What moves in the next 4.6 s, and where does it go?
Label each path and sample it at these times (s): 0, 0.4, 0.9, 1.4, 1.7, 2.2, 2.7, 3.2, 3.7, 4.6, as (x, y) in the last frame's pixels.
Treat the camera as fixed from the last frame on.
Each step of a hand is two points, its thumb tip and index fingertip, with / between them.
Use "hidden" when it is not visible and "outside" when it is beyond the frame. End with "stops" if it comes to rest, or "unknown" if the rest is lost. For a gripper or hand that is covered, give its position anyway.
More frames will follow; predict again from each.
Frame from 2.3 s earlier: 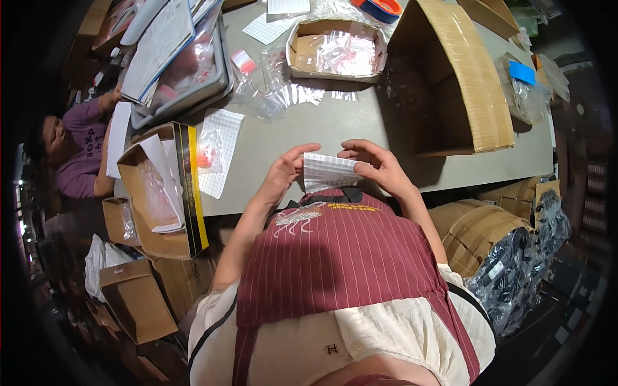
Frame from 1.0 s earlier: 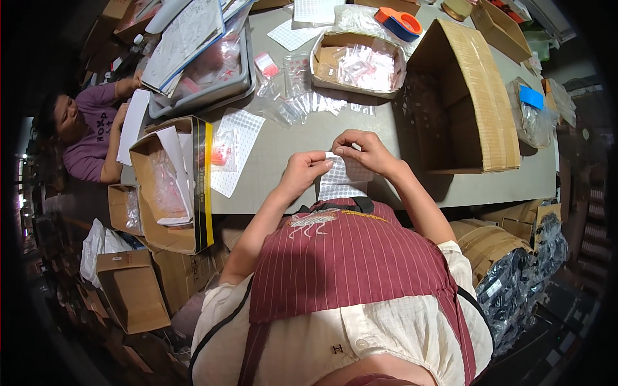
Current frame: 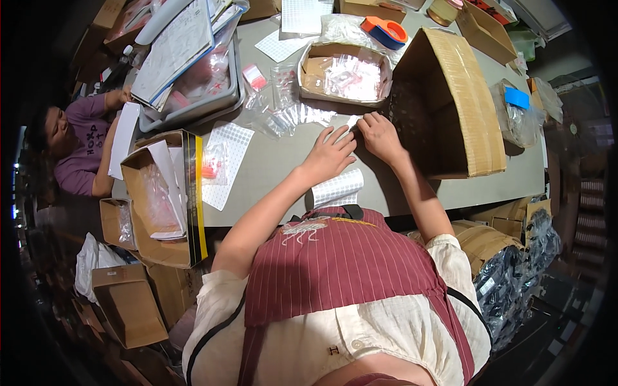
bunch of small clear zip bags: (353, 122) (359, 128) (346, 122) (347, 127) (344, 133) (342, 126) (346, 128) stops
left hand: (352, 159)/(353, 145) (335, 136)/(333, 117) (344, 162)/(347, 148) (289, 161)/(295, 156) (312, 176)/(318, 176) (322, 169)/(323, 164) (315, 165)/(322, 166) (313, 172)/(322, 171) stops
right hand: (365, 130)/(362, 126) (367, 147)/(367, 143) (353, 129)/(351, 122) (349, 144)/(349, 134) (352, 141)/(355, 134) (348, 134)/(351, 131) (358, 149)/(352, 138) (321, 167)/(321, 160) (321, 162)/(323, 160) (321, 158)/(321, 158)

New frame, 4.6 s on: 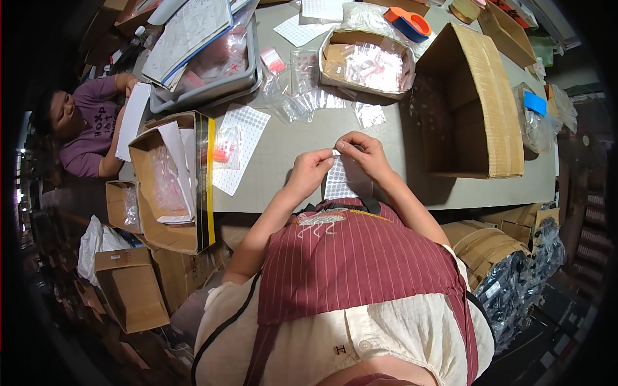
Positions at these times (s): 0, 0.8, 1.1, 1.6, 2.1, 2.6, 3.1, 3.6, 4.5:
bunch of small clear zip bags: (370, 115) (370, 115) (372, 112) (368, 110) (367, 112) (376, 115) (376, 115) (376, 115) (359, 131)
left hand: (330, 163)/(335, 159) (331, 154)/(337, 148) (337, 120)/(346, 106) (348, 134)/(358, 121) (314, 121)/(321, 112) (269, 105)/(251, 96) (270, 86)/(258, 97) (274, 92)/(260, 97) (339, 122)/(344, 116)
right hand: (339, 147)/(339, 147) (346, 140)/(349, 138) (373, 123)/(376, 121) (370, 117)/(373, 113) (369, 124)/(369, 120) (373, 134)/(373, 119) (374, 132)/(374, 119) (374, 132)/(373, 118) (373, 147)/(366, 133)

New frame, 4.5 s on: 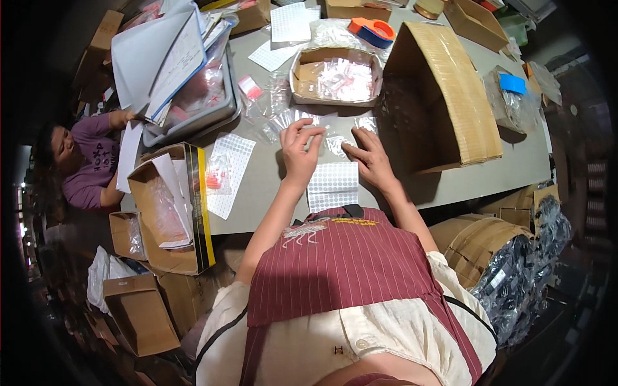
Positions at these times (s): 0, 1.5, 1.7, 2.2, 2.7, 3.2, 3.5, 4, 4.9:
large taped cardboard box: (437, 99) (437, 99) (437, 99) (437, 99) (437, 99) (437, 99) (451, 102) (440, 98) (450, 132)
bunch of small clear zip bags: (339, 144) (354, 149) (352, 151) (389, 123) (399, 100) hidden hidden hidden hidden
small clear zip bag: hidden hidden hidden hidden hidden (370, 126) (385, 122) (378, 95) (384, 109)
left hand: (318, 138)/(321, 132) (341, 153)/(352, 137) (341, 152)/(342, 144) (375, 122)/(372, 119) (381, 124)/(389, 101) (358, 131)/(362, 122) (373, 128)/(375, 119) (390, 138)/(380, 104) (375, 129)/(377, 124)
right hand: (355, 157)/(346, 144) (367, 169)/(361, 161) (373, 181)/(367, 174) (371, 183)/(367, 179) (369, 182)/(365, 177) (395, 181)/(391, 171) (472, 160)/(501, 142) (467, 145)/(501, 118) (496, 170)/(502, 159)

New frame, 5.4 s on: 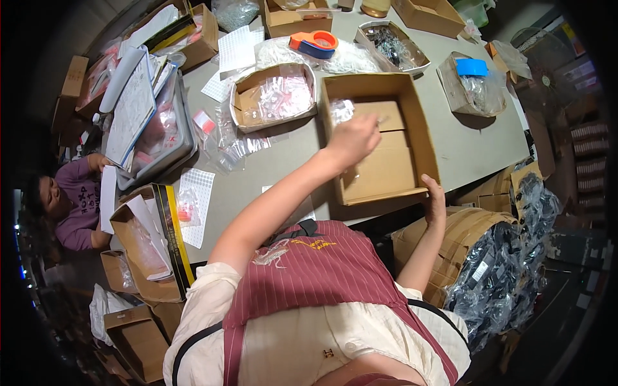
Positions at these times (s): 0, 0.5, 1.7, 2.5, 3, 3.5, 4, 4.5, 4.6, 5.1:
white sheet of small round stickers: (295, 207) (295, 207) (283, 201) (266, 204) (217, 153) (251, 24) (262, 37) (250, 42) (251, 40) (242, 42)
large taped cardboard box: (380, 138) (376, 146) (404, 129) stops
small clear zip bag: (379, 120) (379, 147) hidden hidden hidden hidden hidden hidden hidden hidden
left hand: (374, 132)/(369, 126) (304, 151)/(306, 141) (267, 205)/(268, 187) (237, 227)/(236, 213) (207, 216)/(209, 208) (219, 217)/(208, 210) (226, 113)/(221, 100) (219, 112)/(221, 97) (208, 85)/(211, 72) (201, 38)/(199, 43)
right hand: (425, 175)/(420, 170) (440, 171)/(432, 165) (296, 175)/(294, 170) (285, 184)/(283, 180) (230, 112)/(231, 107) (277, 39)/(276, 41) (275, 43)/(271, 47) (263, 46)/(252, 56) (264, 46)/(253, 56) (260, 48)/(250, 61)

